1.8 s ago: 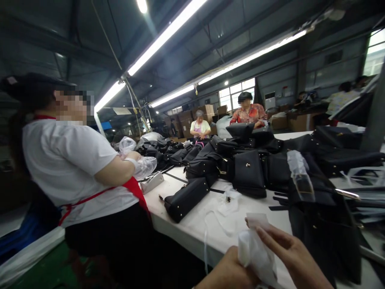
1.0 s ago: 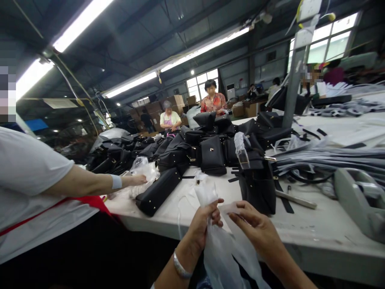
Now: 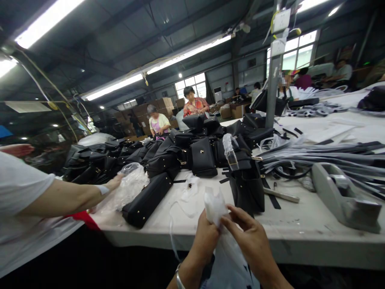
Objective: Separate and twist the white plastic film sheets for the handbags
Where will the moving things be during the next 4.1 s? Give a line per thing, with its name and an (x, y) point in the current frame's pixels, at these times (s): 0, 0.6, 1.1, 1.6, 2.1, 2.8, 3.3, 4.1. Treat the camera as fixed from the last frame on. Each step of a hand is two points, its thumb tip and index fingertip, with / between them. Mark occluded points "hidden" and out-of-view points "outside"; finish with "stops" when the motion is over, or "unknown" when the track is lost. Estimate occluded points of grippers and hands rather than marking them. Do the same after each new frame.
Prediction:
bunch of white plastic film strips: (224, 241) (231, 246) (230, 243) (229, 242) (227, 251) (220, 258) (208, 248) (225, 246)
left hand: (229, 215)/(225, 204) (238, 226)/(241, 213) (242, 228)/(240, 213) (229, 220)/(234, 225) (225, 215)/(228, 226) (229, 229)/(233, 238) (203, 205)/(206, 211) (229, 217)/(232, 221)
right hand: (221, 218)/(222, 207) (231, 212)/(226, 207) (231, 207)/(228, 208) (249, 206)/(240, 194) (239, 203)/(231, 197) (254, 191)/(253, 192) unknown

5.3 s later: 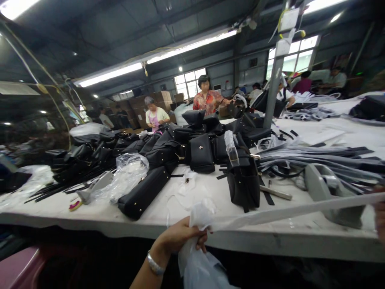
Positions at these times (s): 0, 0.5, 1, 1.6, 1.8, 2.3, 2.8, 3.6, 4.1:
bunch of white plastic film strips: (199, 253) (211, 237) (229, 234) (231, 241) (230, 241) (231, 246) (232, 238) (239, 246) (247, 252)
left hand: (207, 230)/(209, 234) (210, 202)/(213, 209) (232, 208)/(235, 202) (234, 203)/(240, 202) (233, 202)/(238, 209) (240, 211)/(245, 209) (235, 207)/(238, 220) (239, 213)/(243, 233) (257, 230)/(257, 234)

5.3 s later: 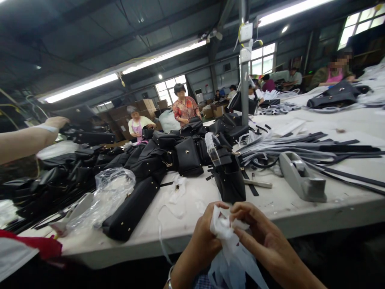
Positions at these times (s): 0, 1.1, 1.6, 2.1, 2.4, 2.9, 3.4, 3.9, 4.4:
bunch of white plastic film strips: (230, 247) (231, 248) (227, 246) (226, 250) (227, 250) (223, 240) (218, 223) (204, 211) (176, 226)
right hand: (236, 228)/(231, 219) (229, 219)/(230, 225) (229, 228)/(224, 208) (227, 227)/(225, 228) (227, 223)/(224, 226) (217, 218)/(224, 181) (197, 199)/(195, 179) (202, 236)/(198, 230) (205, 284)/(206, 277)

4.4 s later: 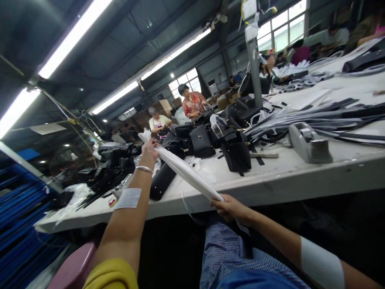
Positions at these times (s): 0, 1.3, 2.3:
bunch of white plastic film strips: (189, 175) (194, 187) (201, 193)
right hand: (209, 202)/(212, 205) (187, 191)/(192, 197) (196, 201)/(200, 207)

